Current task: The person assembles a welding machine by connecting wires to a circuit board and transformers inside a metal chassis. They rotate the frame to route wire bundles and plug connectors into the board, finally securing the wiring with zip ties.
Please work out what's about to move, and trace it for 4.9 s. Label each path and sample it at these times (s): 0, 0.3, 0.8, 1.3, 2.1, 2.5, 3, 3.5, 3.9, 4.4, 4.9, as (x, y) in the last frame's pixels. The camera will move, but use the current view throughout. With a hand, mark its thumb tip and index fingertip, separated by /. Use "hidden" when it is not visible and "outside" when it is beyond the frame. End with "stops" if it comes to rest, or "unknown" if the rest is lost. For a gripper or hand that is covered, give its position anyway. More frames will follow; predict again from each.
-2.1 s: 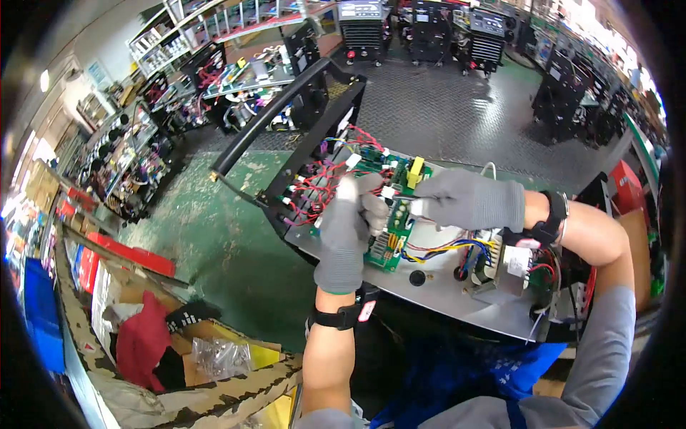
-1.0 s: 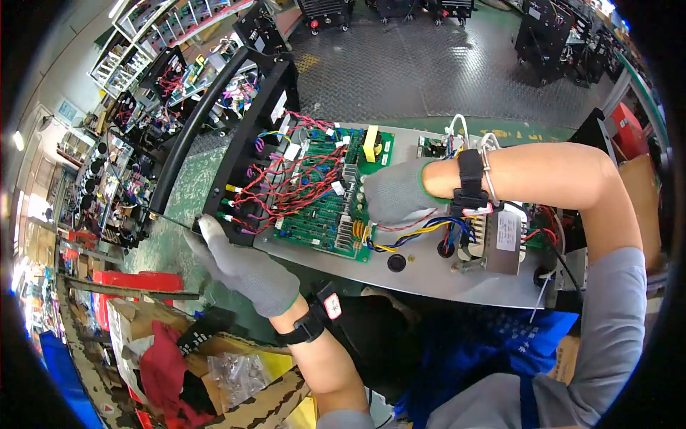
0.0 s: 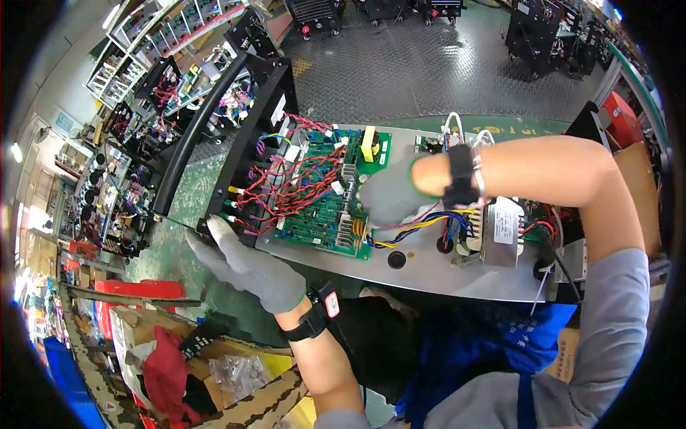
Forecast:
thick black cable: (541, 234) (423, 183) (476, 285) (472, 284) (467, 282) stops
thin red-black wire with white connector: hidden (410, 221) (410, 221) (430, 204) (348, 143) (362, 144) (389, 157) (389, 166) (381, 178) (389, 186) (395, 173)
left hand: (210, 223)/(195, 225) (229, 221)/(198, 230) (432, 232)/(428, 223) (429, 237)/(428, 228) (306, 158)/(305, 141) (336, 158)/(333, 142) (391, 212)/(383, 200) (396, 201)/(387, 181) (407, 209)/(397, 208) (409, 211)/(401, 211) (369, 200)/(367, 186)
right hand: (394, 221)/(399, 215) (467, 184)/(467, 172) (441, 129)/(439, 129) (415, 176)/(412, 163) (383, 153)/(377, 147) (375, 156)/(377, 150) (388, 147)/(384, 152) (390, 165)/(384, 163) (378, 176)/(379, 169) (371, 179)/(383, 173) (385, 159)/(385, 151)

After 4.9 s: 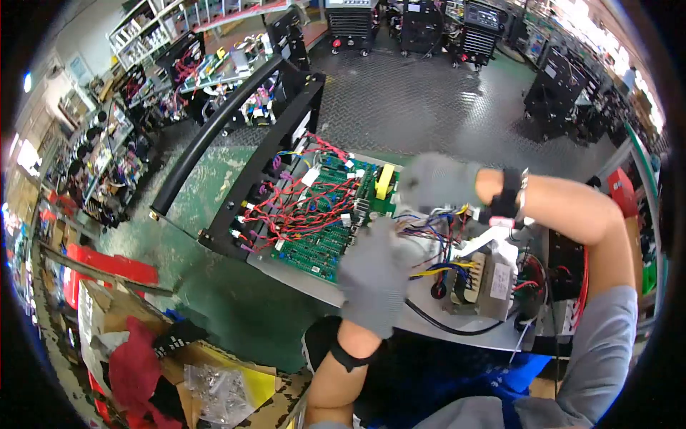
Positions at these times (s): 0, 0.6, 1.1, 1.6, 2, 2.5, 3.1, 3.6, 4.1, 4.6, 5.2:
thick black cable: (459, 332) (436, 318) (424, 320) (420, 323) (405, 325) (419, 297) (464, 332) stops
thin red-black wire with white connector: hidden hidden hidden hidden hidden hidden (421, 186) (425, 190) (431, 194) (432, 200) (405, 201)
left hand: (391, 243)/(392, 229) (448, 171)/(446, 166) (436, 181)/(432, 174) (426, 180)/(420, 169) (426, 181)/(420, 172) (425, 185)/(418, 182) (459, 239)/(457, 234) (442, 194)/(434, 190) (420, 174)/(418, 178) (398, 206)/(392, 188) (400, 221)/(392, 192)
right hand: (407, 201)/(407, 193) (489, 353)/(488, 347) (484, 357)/(480, 354) (478, 355)/(476, 351) (466, 361)/(454, 360) (485, 320)/(487, 310) (460, 169)/(464, 170) (475, 183)/(469, 183) (435, 151)/(431, 142) (422, 193)/(421, 199) (408, 204)/(403, 192)

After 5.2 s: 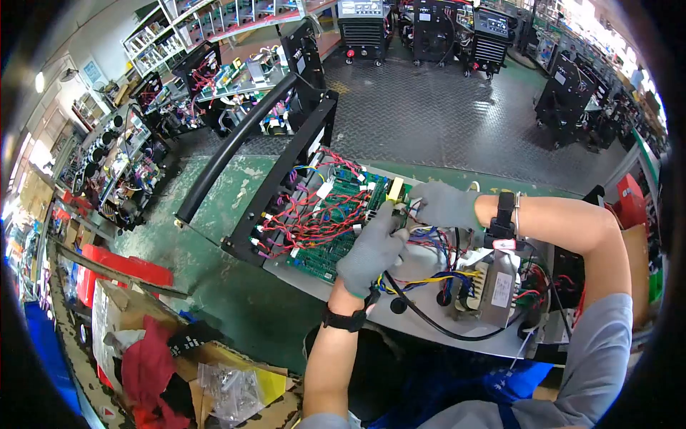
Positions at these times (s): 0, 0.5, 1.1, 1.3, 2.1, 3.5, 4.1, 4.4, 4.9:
thin red-black wire with white connector: (413, 212) (410, 214) (413, 209) (410, 210) (413, 211) (431, 212) hidden hidden hidden
short red-black lead with white plug: hidden hidden hidden hidden hidden (428, 201) (428, 201) (422, 213) (426, 225)
left hand: (406, 231)/(400, 204) (438, 260)/(407, 224) (424, 261)/(410, 231) (425, 261)/(410, 232) (424, 260)/(412, 234) (531, 309)/(510, 259) (446, 255)/(434, 241) (394, 227)/(396, 224) (389, 229)/(388, 212)
right hand: (416, 214)/(411, 203) (404, 209)/(415, 204) (402, 208)/(418, 213) (401, 206)/(419, 214) (402, 206)/(416, 214) (470, 219)/(470, 219) (443, 245)/(443, 237) (461, 253)/(460, 244) (450, 254)/(456, 252)

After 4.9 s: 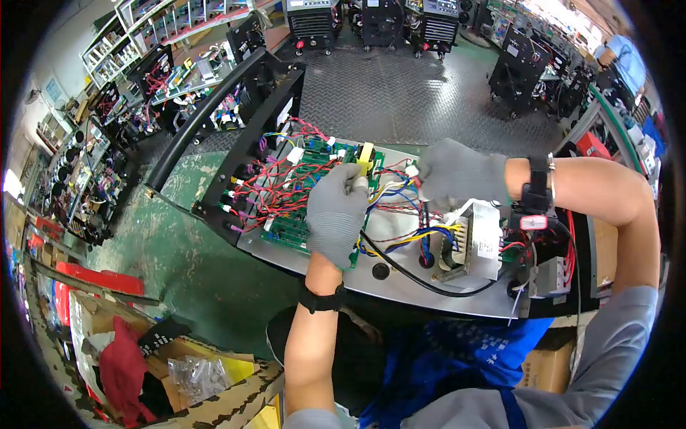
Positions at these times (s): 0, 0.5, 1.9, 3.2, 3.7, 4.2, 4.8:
short red-black lead with white plug: (397, 173) (397, 165) hidden (382, 167) (383, 181) (382, 172) (384, 174)
left hand: (359, 183)/(355, 168) (368, 196)/(374, 181) (413, 243)/(404, 236) (384, 216)/(377, 199) (389, 215)/(368, 172) (384, 205)/(376, 172) (394, 199)/(382, 169)
right hand: (426, 200)/(432, 198) (427, 211)/(427, 201) (395, 187)/(405, 190) (405, 191)/(412, 188) (403, 191)/(406, 186) (400, 190)/(404, 191) (393, 186)/(393, 184)

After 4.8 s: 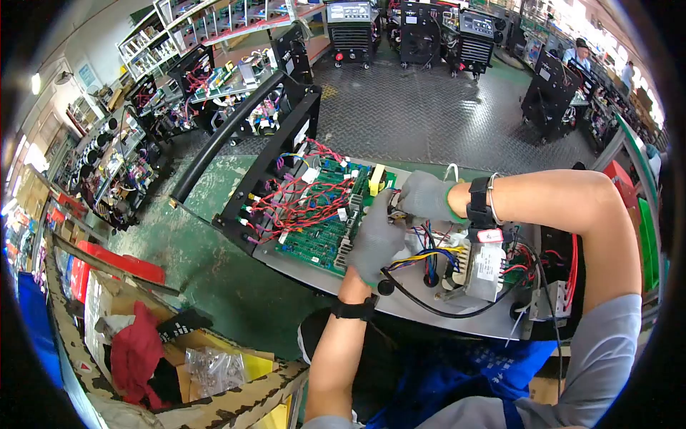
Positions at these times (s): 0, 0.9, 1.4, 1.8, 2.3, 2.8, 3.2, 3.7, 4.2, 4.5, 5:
left hand: (399, 222)/(393, 193) (397, 225)/(390, 200) (399, 226)/(388, 194) (396, 228)/(388, 201) (395, 230)/(389, 205) (325, 221)/(307, 201) (239, 228)/(223, 226) (249, 231)/(229, 223) stops
right hand: (405, 208)/(405, 206) (402, 205)/(384, 192) (397, 207)/(395, 202) (404, 204)/(407, 199) (415, 210)/(407, 205) (401, 208)/(404, 208) (404, 210)/(397, 204) (403, 206)/(400, 204) (394, 207)/(394, 206) (404, 207)/(400, 202) (400, 209)/(401, 203)

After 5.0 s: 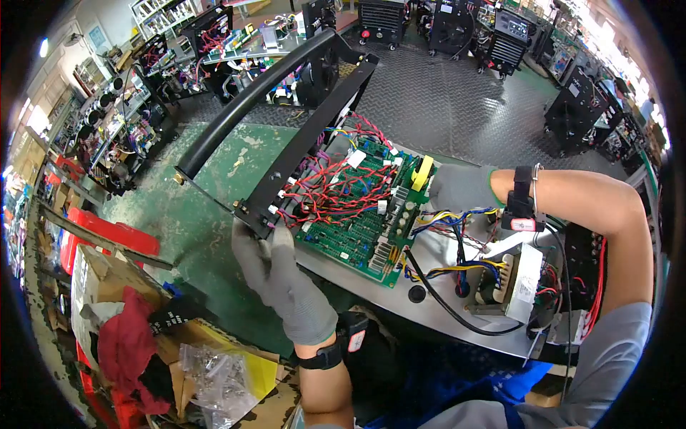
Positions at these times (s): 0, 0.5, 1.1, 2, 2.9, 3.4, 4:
short red-black lead with white plug: hidden hidden (430, 192) (433, 193) (444, 194) (444, 194) (462, 174)
left hand: (280, 231)/(251, 211) (281, 232)/(254, 211) (283, 233)/(252, 214) (285, 235)/(258, 216) (281, 234)/(258, 213) (354, 261)/(315, 222) (509, 189)/(509, 185)
right hand: (442, 210)/(444, 204) (442, 210)/(438, 206) (425, 210)/(440, 210) (420, 202)/(434, 215) (474, 219)/(476, 212) (501, 186)/(508, 179) (530, 195)/(529, 185)

